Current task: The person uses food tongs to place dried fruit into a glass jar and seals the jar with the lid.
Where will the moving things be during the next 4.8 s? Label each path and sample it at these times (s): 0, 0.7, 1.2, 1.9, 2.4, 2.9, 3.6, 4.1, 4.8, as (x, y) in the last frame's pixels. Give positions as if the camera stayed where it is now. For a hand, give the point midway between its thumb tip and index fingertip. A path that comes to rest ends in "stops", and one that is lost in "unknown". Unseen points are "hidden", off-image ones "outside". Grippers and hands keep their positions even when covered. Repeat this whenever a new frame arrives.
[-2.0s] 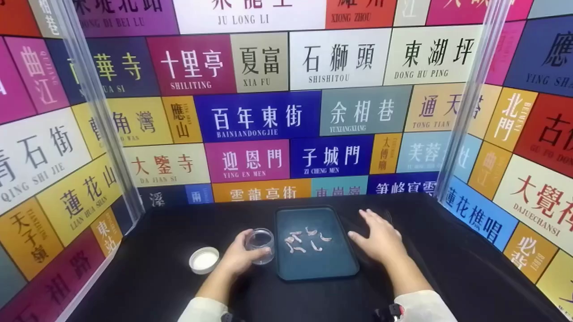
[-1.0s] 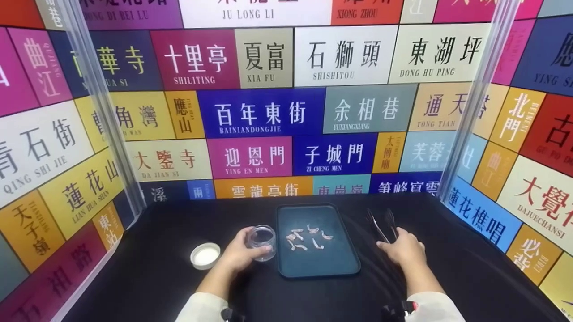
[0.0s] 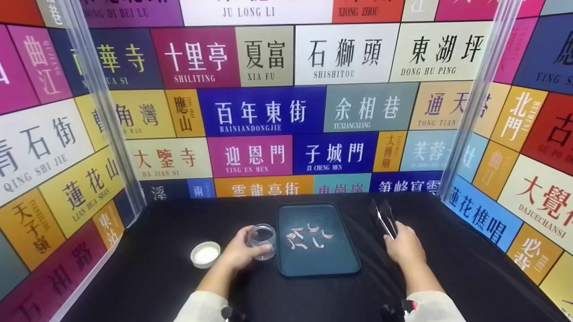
metal food tongs with black tips: (386, 221) (363, 223) (349, 227) (345, 237) (341, 233) (325, 225) (299, 226) (288, 234) (289, 232)
pinkish dried fruit strip: (327, 235) (327, 235) (327, 235) (327, 235) (325, 233) (312, 229) (280, 222) (265, 229) hidden
right hand: (398, 224) (378, 226) (363, 230) (362, 239) (357, 234) (341, 227) (315, 228) (302, 234) (304, 233)

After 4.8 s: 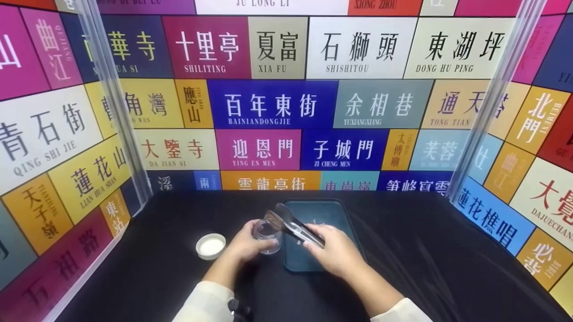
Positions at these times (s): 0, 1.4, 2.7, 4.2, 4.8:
metal food tongs with black tips: (296, 227) (336, 226) (336, 231) (322, 219) (301, 224)
pinkish dried fruit strip: (319, 225) (319, 225) (319, 227) (305, 215) (280, 219)
right hand: (311, 229) (355, 227) (355, 233) (339, 222) (317, 227)

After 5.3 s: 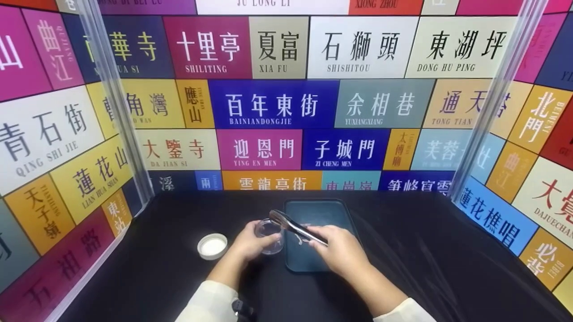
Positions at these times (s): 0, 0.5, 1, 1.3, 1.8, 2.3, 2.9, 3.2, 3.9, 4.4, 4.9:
metal food tongs with black tips: (297, 227) (296, 228) (300, 224) (307, 223) (324, 221) (339, 231) (344, 236) (345, 235) (346, 234) (344, 232) (341, 229)
pinkish dried fruit strip: (325, 240) (325, 240) (325, 240) (325, 240) (325, 240) (325, 240) (325, 240) (326, 236) (326, 233) (324, 232) (319, 228)
right hand: (313, 230) (313, 231) (317, 227) (323, 225) (341, 222) (357, 232) (364, 239) (365, 238) (365, 236) (363, 233) (359, 230)

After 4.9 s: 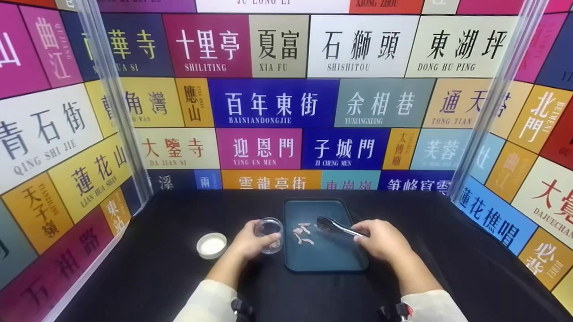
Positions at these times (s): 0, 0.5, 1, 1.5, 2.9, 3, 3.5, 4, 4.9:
metal food tongs with black tips: (340, 228) (326, 221) (311, 222) (299, 229) (313, 227) (315, 227) (327, 233) (329, 235) (333, 235)
pinkish dried fruit strip: (319, 227) (301, 217) (285, 216) (272, 222) hidden hidden hidden hidden hidden
right hand: (359, 230) (344, 223) (328, 224) (315, 232) (329, 227) (332, 227) (345, 234) (347, 237) (352, 239)

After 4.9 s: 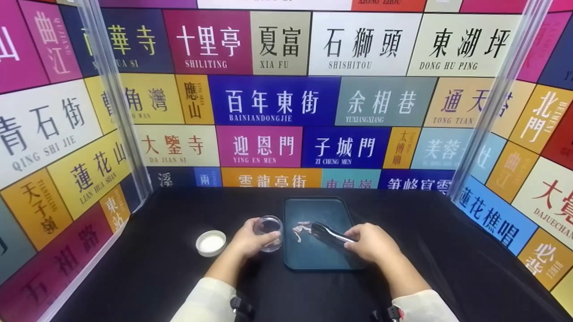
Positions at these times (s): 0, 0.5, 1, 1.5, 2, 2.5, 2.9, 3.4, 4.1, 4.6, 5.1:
metal food tongs with black tips: (333, 233) (334, 233) (333, 229) (330, 224) (324, 220) (312, 221) (304, 224) (298, 226) (298, 225) (307, 217) (323, 218)
pinkish dried fruit strip: (315, 233) (316, 233) (314, 228) (309, 220) (301, 216) (287, 214) (280, 218) (272, 220) hidden hidden hidden
right hand: (352, 237) (351, 237) (350, 231) (347, 225) (340, 223) (328, 223) (319, 226) (314, 228) (313, 228) (325, 219) (339, 219)

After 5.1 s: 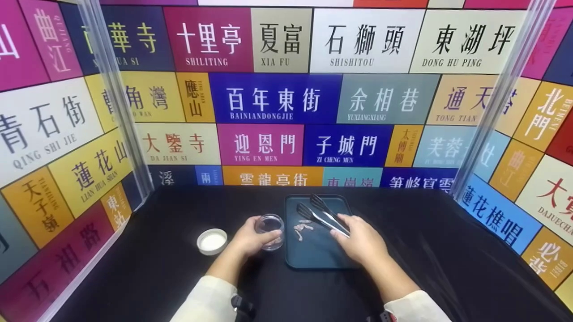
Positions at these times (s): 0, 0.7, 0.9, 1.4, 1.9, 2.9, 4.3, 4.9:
metal food tongs with black tips: (324, 216) (328, 229) (329, 230) (329, 230) (329, 229) (323, 219) (304, 222) (299, 225)
pinkish dried fruit strip: (304, 222) (304, 222) (304, 222) (306, 221) (306, 221) (300, 212) (276, 212) (268, 215)
right hand: (341, 218) (346, 230) (346, 232) (346, 233) (345, 231) (340, 223) (321, 225) (314, 228)

